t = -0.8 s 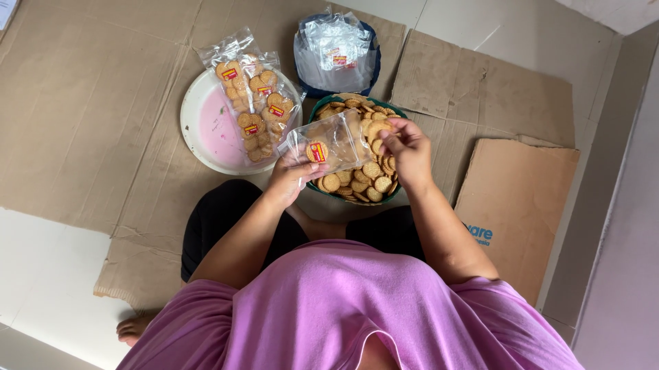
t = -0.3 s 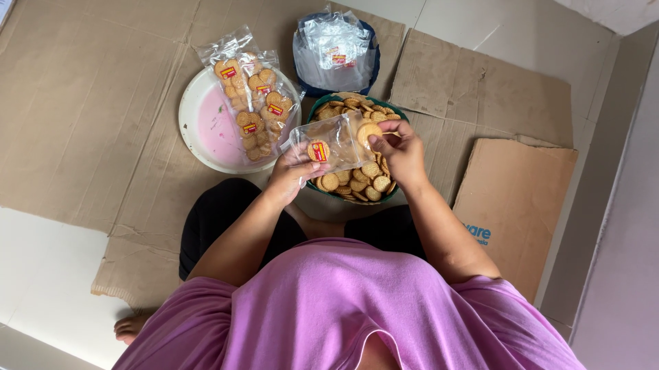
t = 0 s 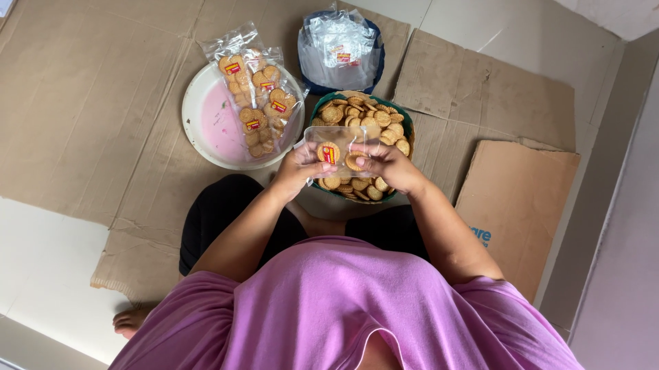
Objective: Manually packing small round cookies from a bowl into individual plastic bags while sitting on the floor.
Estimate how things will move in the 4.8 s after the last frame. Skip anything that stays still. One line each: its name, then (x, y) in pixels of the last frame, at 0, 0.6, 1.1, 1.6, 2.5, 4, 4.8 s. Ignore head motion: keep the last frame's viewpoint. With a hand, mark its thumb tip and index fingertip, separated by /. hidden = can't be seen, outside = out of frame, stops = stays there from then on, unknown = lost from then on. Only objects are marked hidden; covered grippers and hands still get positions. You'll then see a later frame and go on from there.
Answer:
clear plastic bag with red and yellow label: (336, 152) (336, 153) (332, 152) (335, 155) (348, 158) (337, 155) (337, 146)
small round golden cookie: (356, 160) (345, 163) (344, 158) (336, 162) (349, 165) (328, 164) (332, 156)
small round golden cookie: (327, 152) (329, 147) (330, 146) (330, 149) (342, 153) (317, 140) (316, 136)
left hand: (328, 167)/(325, 148) (327, 163)/(323, 155) (321, 162)/(319, 144) (326, 155)/(324, 148) (328, 157)/(330, 151) (326, 149)/(325, 140) (322, 135)/(317, 134)
right hand: (358, 161)/(352, 146) (351, 169)/(344, 151) (364, 164)/(359, 152) (356, 172)/(351, 158) (367, 168)/(362, 154) (356, 180)/(341, 158) (342, 167)/(342, 147)

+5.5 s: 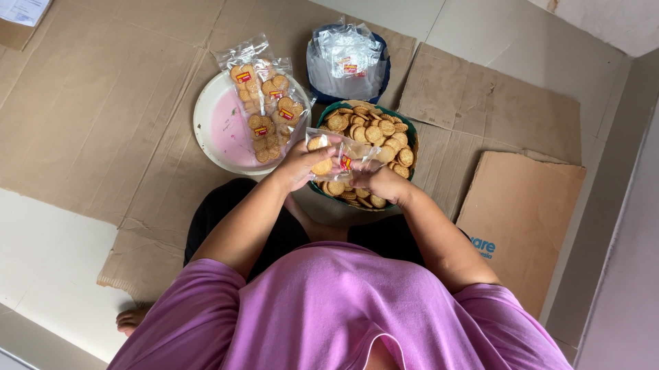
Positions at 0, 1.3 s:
clear plastic bag with red and yellow label: (342, 158) (331, 150)
small round golden cookie: (321, 165) (305, 167)
small round golden cookie: (317, 145) (301, 148)
left hand: (333, 149)/(335, 138) (310, 151)/(313, 134)
right hand: (351, 185)/(342, 172) (364, 149)/(369, 150)

